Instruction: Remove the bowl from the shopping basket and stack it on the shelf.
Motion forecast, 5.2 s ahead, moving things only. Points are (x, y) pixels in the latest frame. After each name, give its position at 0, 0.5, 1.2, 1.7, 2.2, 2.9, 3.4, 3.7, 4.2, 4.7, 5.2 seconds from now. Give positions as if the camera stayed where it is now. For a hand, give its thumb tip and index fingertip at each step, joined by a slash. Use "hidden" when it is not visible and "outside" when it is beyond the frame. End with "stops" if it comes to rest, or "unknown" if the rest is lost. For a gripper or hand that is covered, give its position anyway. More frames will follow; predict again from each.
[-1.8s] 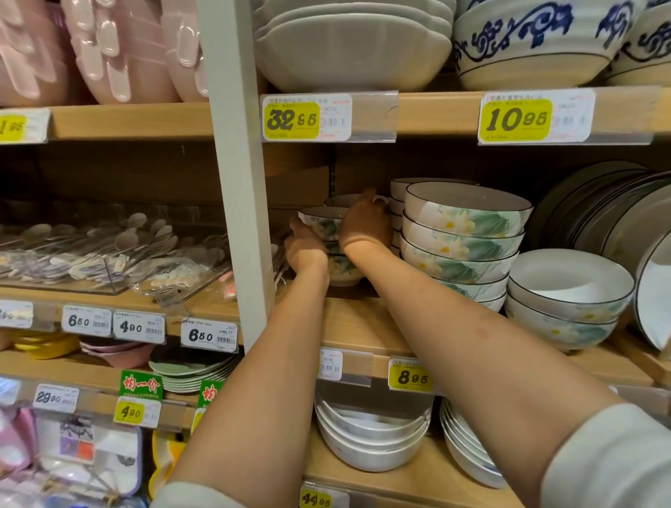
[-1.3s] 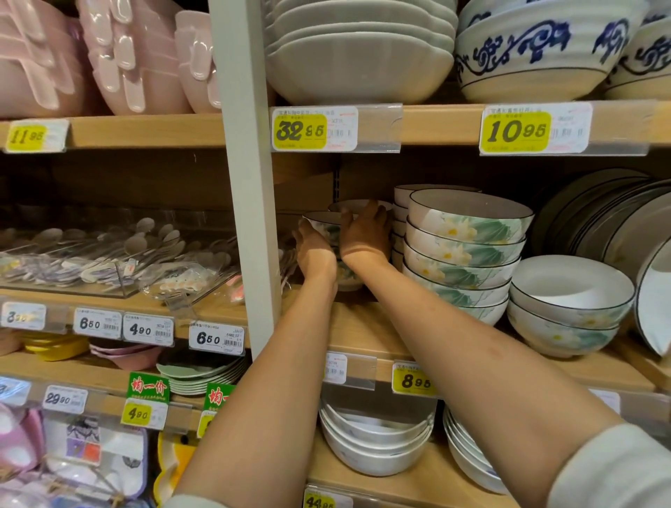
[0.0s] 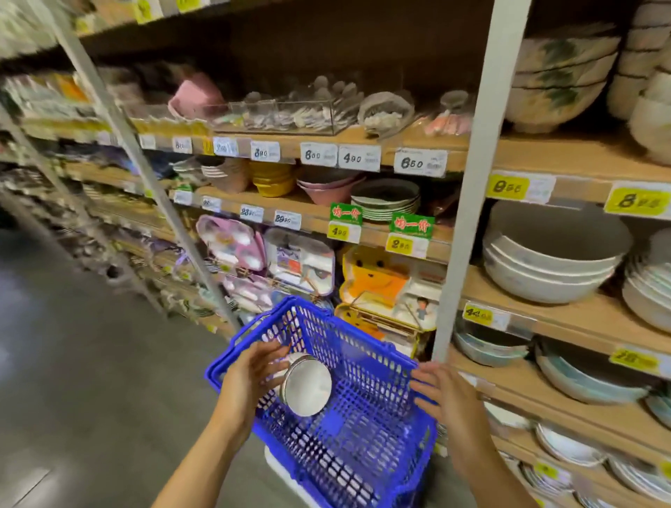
white bowl with green floral pattern: (308, 386) (308, 386) (311, 383) (313, 381) (334, 377) (338, 341) (333, 306) (349, 298) (448, 321) (626, 283) (632, 144)
left hand: (259, 346)/(283, 346) (272, 351)/(278, 359) (300, 384)/(306, 376) (297, 372)/(305, 368) (313, 362)/(316, 347) (317, 321)/(329, 317) (305, 280)/(321, 282) (317, 257)/(336, 262) (404, 264)/(426, 274) (544, 215)/(578, 224) (562, 105)/(584, 101)
right hand: (431, 367)/(416, 369) (328, 392)/(320, 394) (302, 407)/(300, 403) (309, 409)/(313, 410) (343, 400)/(345, 397) (352, 356)/(354, 363) (360, 299)/(356, 293) (381, 299)/(373, 285) (535, 319)/(480, 296) outside outside

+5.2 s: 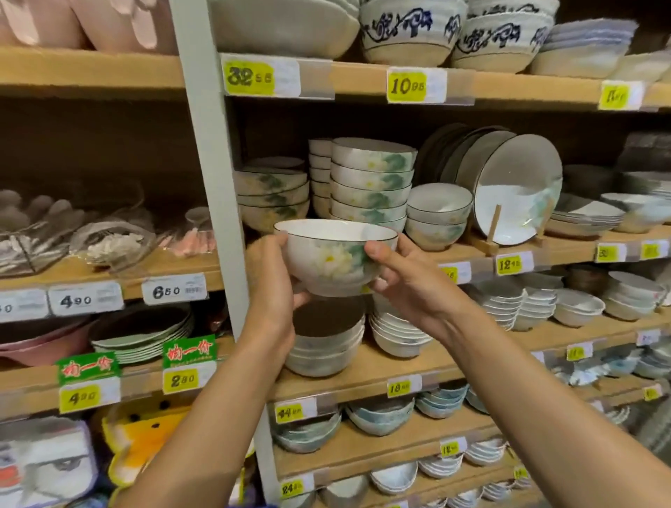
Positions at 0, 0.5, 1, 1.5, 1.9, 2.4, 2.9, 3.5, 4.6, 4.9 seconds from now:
white bowl with green floral pattern: (335, 257) (308, 239) (300, 241) (289, 234) (295, 241) stops
left hand: (282, 235)/(297, 227) (281, 229)/(274, 221) (270, 233)/(248, 230) (272, 245)/(255, 244) (276, 265)/(262, 254) (216, 337)/(240, 320) outside outside outside outside
right hand: (361, 247)/(359, 229) (325, 225)/(327, 217) (315, 227)/(328, 220) (295, 246)/(319, 228) (314, 249)/(334, 233) (353, 300)/(345, 292) outside outside outside outside

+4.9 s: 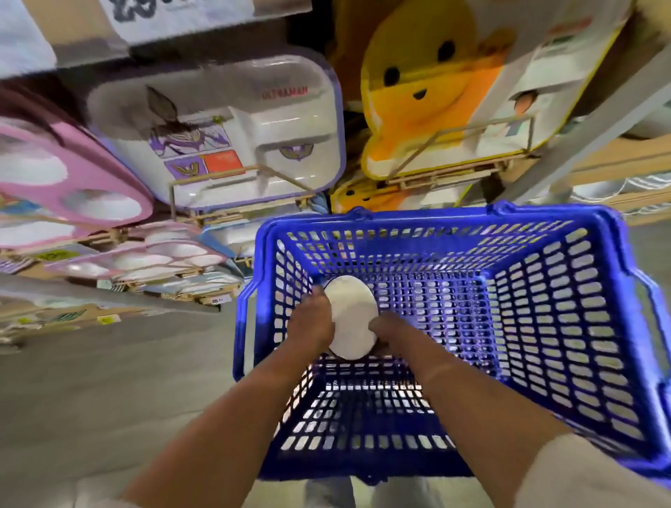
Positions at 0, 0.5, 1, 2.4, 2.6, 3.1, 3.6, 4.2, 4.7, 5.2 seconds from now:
white bowl with green floral pattern: (348, 317) (390, 309) outside hidden hidden hidden hidden hidden hidden hidden
left hand: (319, 314)/(315, 291) (340, 297)/(345, 277) (588, 308)/(639, 267) unknown
right hand: (373, 328)/(372, 327) (445, 305)/(437, 310) outside unknown

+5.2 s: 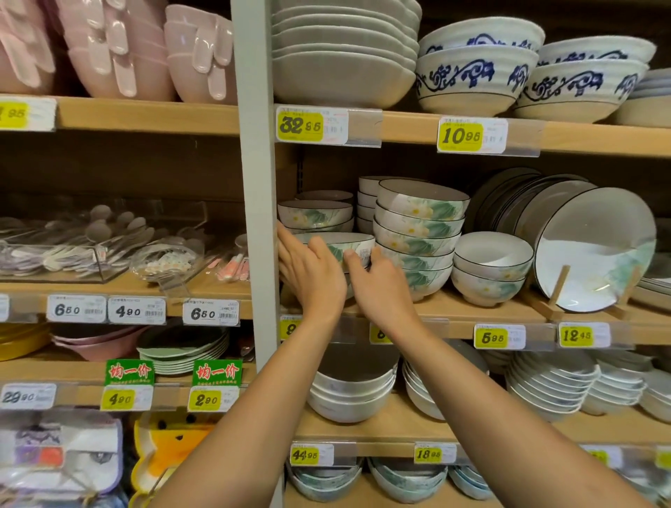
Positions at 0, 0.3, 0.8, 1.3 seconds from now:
left hand: (306, 238)/(269, 221) (307, 239)/(270, 220) (308, 242)/(273, 221) (314, 252)/(282, 228)
right hand: (351, 246)/(367, 249) (349, 246)/(366, 248) (348, 257)/(361, 266) (347, 262)/(363, 255)

